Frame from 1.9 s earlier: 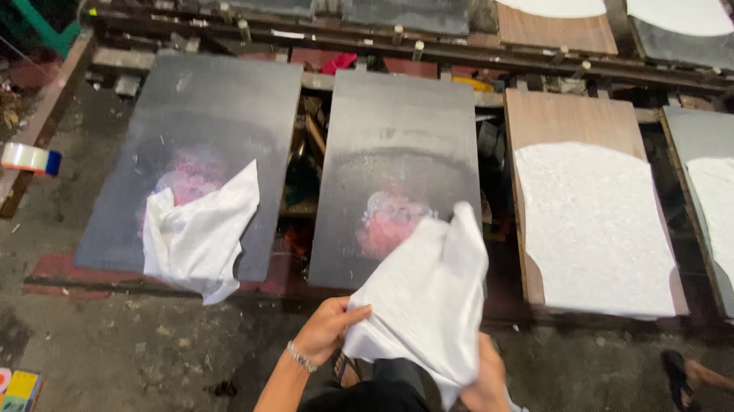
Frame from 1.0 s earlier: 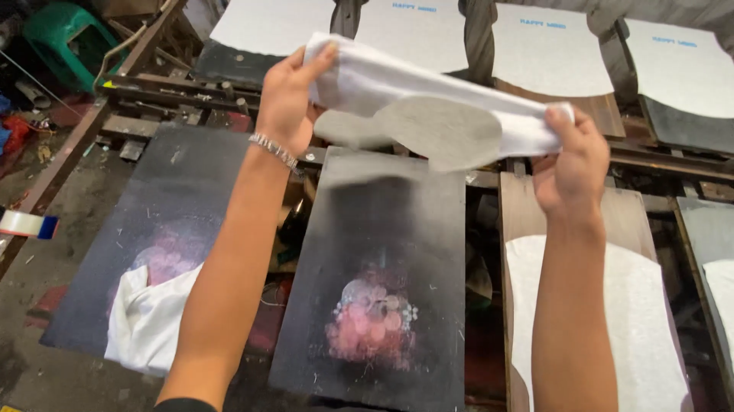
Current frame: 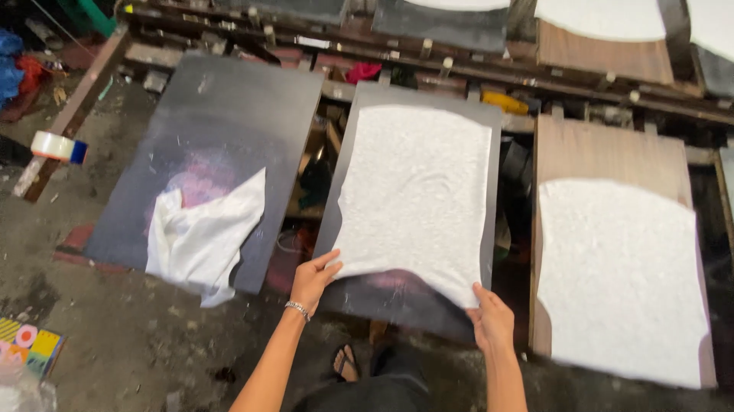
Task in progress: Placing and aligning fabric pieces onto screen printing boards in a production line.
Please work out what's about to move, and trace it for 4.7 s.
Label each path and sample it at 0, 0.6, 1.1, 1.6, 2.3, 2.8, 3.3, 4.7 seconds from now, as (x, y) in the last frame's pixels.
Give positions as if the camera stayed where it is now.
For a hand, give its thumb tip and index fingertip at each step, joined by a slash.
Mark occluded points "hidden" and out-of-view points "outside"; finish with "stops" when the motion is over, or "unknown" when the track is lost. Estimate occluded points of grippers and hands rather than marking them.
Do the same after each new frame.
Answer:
white fabric shirt panel: (413, 195) (403, 246) (404, 238) (407, 236) (408, 231) (408, 239) (408, 237) (403, 235)
left hand: (340, 266)/(338, 253) (325, 328)/(324, 311) (326, 261)/(318, 256) (332, 239)/(329, 242) (338, 184)/(328, 177) (349, 150)/(345, 153) (354, 151)/(349, 150) (327, 302)/(306, 269)
right hand: (475, 287)/(470, 290) (468, 349)/(465, 351) (471, 283)/(488, 281) (479, 254)/(489, 257) (494, 203)/(503, 201) (490, 177)/(494, 176) (491, 165)/(496, 166) (398, 299)/(427, 279)

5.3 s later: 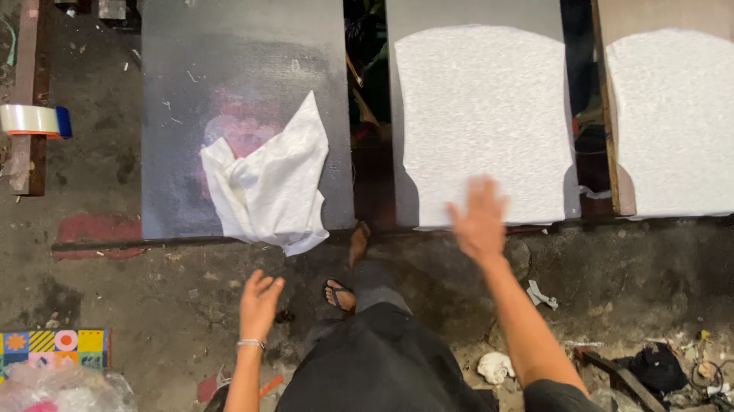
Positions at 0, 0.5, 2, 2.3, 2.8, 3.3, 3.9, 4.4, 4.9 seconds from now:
white fabric shirt panel: (270, 183) (267, 187) (107, 258) (74, 207) outside outside (229, 84) (233, 124) (242, 135)
left hand: (282, 282)/(264, 270) (280, 250)/(268, 256) outside outside outside (125, 52)/(125, 38) (159, 182)/(155, 167) (154, 228)/(152, 212) (175, 255)/(174, 245)
right hand: (447, 204)/(475, 177) (332, 254)/(349, 236) (235, 264)/(230, 248) (190, 186)/(191, 170) outside (299, 48)/(301, 46) (311, 168)/(316, 172) (319, 213)/(327, 213) (325, 226)/(335, 233)

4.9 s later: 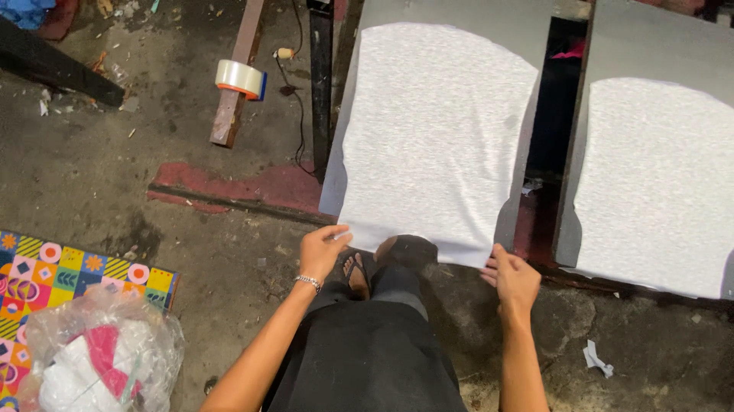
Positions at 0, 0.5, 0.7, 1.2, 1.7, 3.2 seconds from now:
left hand: (349, 235)/(346, 226) (351, 157)/(342, 156) (347, 155)/(342, 159) (343, 160)/(336, 158) (407, 136)/(393, 116) (318, 284)/(338, 250)
right hand: (497, 246)/(496, 254) (502, 187)/(509, 187) (509, 186)/(519, 187) (515, 191)/(525, 191) (421, 165)/(453, 143) (422, 221)/(457, 215)

